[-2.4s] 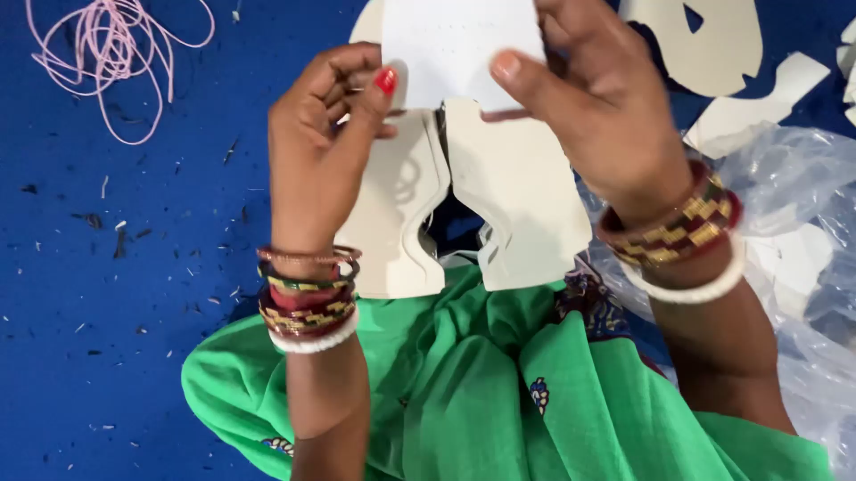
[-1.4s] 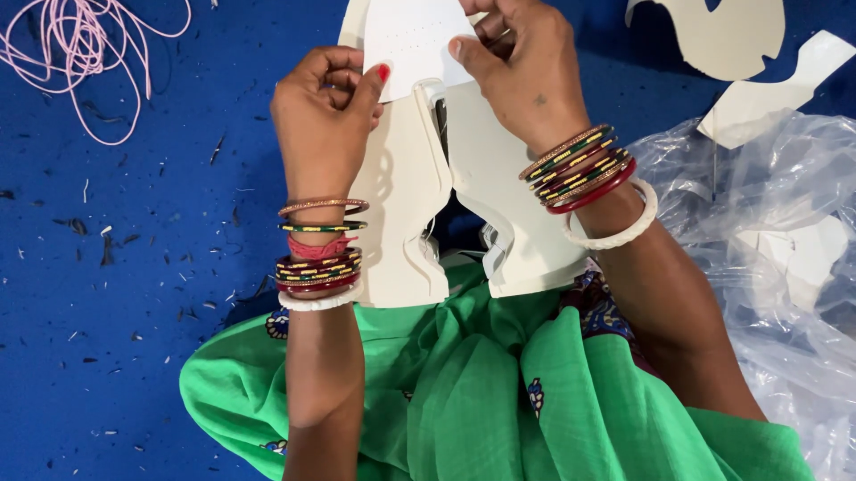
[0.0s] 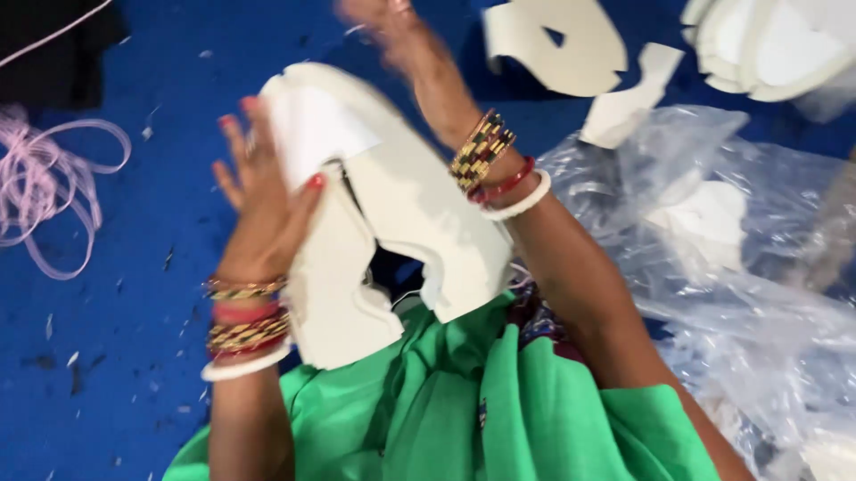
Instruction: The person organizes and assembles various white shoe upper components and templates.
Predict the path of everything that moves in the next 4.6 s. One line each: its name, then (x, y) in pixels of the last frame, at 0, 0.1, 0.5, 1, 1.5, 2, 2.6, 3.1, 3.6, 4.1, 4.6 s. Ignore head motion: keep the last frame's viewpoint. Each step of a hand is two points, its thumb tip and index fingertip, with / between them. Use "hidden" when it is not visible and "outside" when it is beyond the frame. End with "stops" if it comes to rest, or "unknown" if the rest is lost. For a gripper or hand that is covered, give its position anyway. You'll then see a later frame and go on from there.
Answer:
cream U-shaped shoe upper: (555, 37) (555, 37) (567, 68) (283, 146) (344, 191) (344, 180) (348, 175) (365, 163) (364, 191) stops
white rounded toe piece: hidden hidden hidden hidden hidden (758, 213) (758, 213) (724, 208) (727, 213) (851, 237) (682, 218)
left hand: (326, 183)/(254, 109) (311, 198)/(233, 118) (295, 223)/(203, 143) outside/(108, 157) (277, 279)/(261, 229) (292, 246)/(219, 192) (399, 204)/(359, 134) (414, 190)/(369, 125) (433, 209)/(404, 145) (629, 323)/(632, 286) (664, 270)/(665, 245)
right hand: (376, 41)/(370, 12) (463, 41)/(478, 3) (589, 17)/(588, 7) (517, 119)/(504, 80) (399, 175)/(377, 134) (392, 171)/(391, 130) (442, 172)/(443, 124) (729, 204)/(766, 196) (722, 221)/(758, 204) outside (704, 223)/(713, 206)

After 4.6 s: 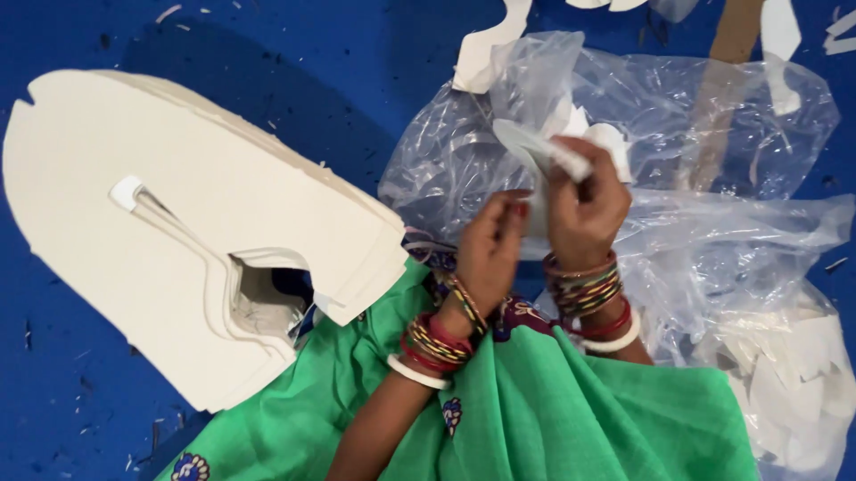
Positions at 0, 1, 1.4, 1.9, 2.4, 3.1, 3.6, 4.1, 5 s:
white rounded toe piece: (542, 160) (243, 272) (17, 224) (38, 208) (58, 209) (63, 223) (76, 223) (90, 215) (100, 231)
left hand: (538, 216)/(533, 190) (113, 320)/(208, 276) (32, 276)/(28, 254) (44, 264)/(16, 243) (67, 256)/(25, 242) (77, 262)/(14, 194) (75, 259)/(21, 186) (93, 265)/(22, 210) (126, 346)/(107, 312)
right hand: (560, 161)/(564, 142) (291, 236)/(261, 216) (110, 194)/(99, 162) (125, 185)/(112, 152) (129, 197)/(108, 158) (146, 224)/(51, 177) (152, 221)/(52, 185) (171, 214)/(109, 177) (239, 215)/(253, 131)

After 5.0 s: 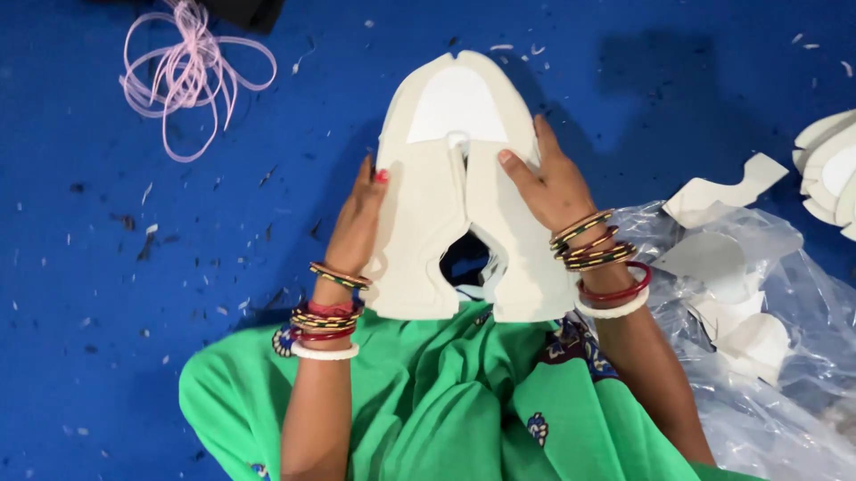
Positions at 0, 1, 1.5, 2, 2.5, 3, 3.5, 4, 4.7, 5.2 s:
cream U-shaped shoe upper: (464, 187) (450, 170) (448, 161) (458, 159) (452, 161) (487, 123) hidden hidden (621, 153) (621, 153)
bunch of cream shoe uppers: (465, 198) (450, 192) (452, 179) (461, 177) (452, 183) (488, 157) (634, 122) (750, 95) (627, 143) (627, 143)
left hand: (378, 181)/(367, 159) (370, 196)/(387, 168) (388, 206)/(392, 172) (403, 197)/(405, 197) (377, 191)/(415, 185) (369, 188)/(414, 171) (391, 198)/(406, 180) (373, 183)/(385, 168) (374, 189)/(358, 158) (456, 265)/(458, 257)
right hand: (505, 157)/(547, 118) (420, 300)/(400, 214) (487, 187)/(474, 165) (491, 188)/(474, 170) (489, 197)/(472, 174) (528, 150)/(542, 109) unknown

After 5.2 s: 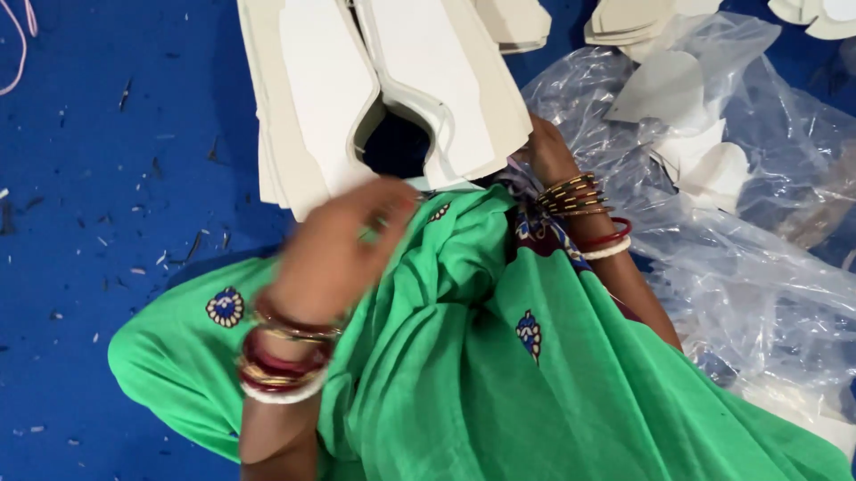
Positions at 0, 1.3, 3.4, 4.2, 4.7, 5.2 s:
cream U-shaped shoe upper: (568, 11) (568, 11) hidden (354, 36) stops
white curved side piece: hidden (430, 117) outside (345, 106) (423, 52) (423, 58)
left hand: (393, 201)/(394, 187) (431, 174)/(425, 155) (151, 240)/(91, 208) (360, 175)/(337, 130) (320, 39)/outside (319, 43)/outside
right hand: (525, 111)/(504, 114) (507, 226)/(495, 202) unknown

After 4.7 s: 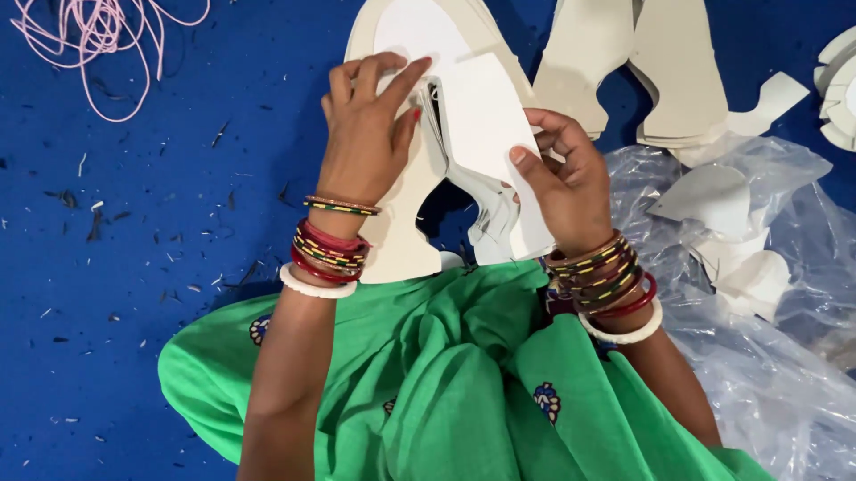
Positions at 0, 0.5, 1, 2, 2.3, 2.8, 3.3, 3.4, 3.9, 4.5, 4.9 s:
white curved side piece: (749, 118) (749, 118) (749, 118) (749, 118) (749, 118) (749, 118) (749, 118) (749, 118) (749, 118) (736, 100) (850, 63)
left hand: (411, 119)/(430, 67) (409, 121)/(442, 78) (443, 129)/(448, 84) (453, 132)/(444, 74) (454, 130)/(446, 75) (460, 131)/(448, 69) (455, 131)/(446, 73) (452, 129)/(447, 73) (448, 134)/(443, 71) (358, 116)/(309, 12) (381, 120)/(376, 87)
right hand: (516, 152)/(523, 115) (513, 152)/(521, 118) (511, 152)/(520, 115) (507, 176)/(530, 90) (534, 205)/(527, 169) (522, 212)/(522, 185) (540, 250)/(553, 233) (613, 197)/(642, 162) (481, 117)/(513, 24) (750, 65)/(801, 58) outside

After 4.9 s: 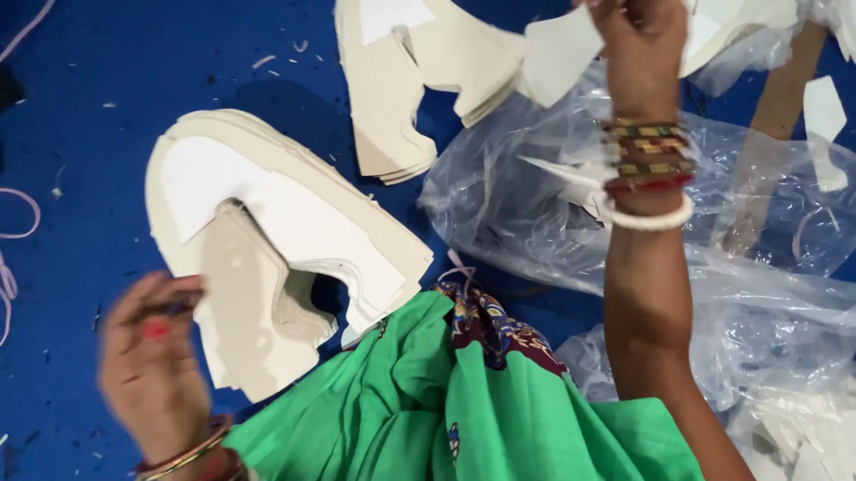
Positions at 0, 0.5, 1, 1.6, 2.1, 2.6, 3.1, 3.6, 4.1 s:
white curved side piece: (575, 43) (527, 103) (585, 90) (515, 141) (368, 199) (346, 264) (364, 276) (353, 270) (355, 270)
left hand: (162, 321)/(158, 283) (518, 221)/(478, 176) (500, 289)/(468, 216) (491, 260)/(490, 226) (309, 236)/(293, 204) (303, 253)/(307, 273) (349, 268)/(318, 247) (332, 261)/(335, 254) (358, 269)/(328, 257)
right hand: outside (572, 40)/(576, 21) (638, 72)/(641, 57) (561, 131)/(556, 123) (432, 211)/(444, 179) (343, 267)/(352, 191) (366, 240)/(348, 232) (361, 249)/(356, 243) (370, 244)/(369, 240)

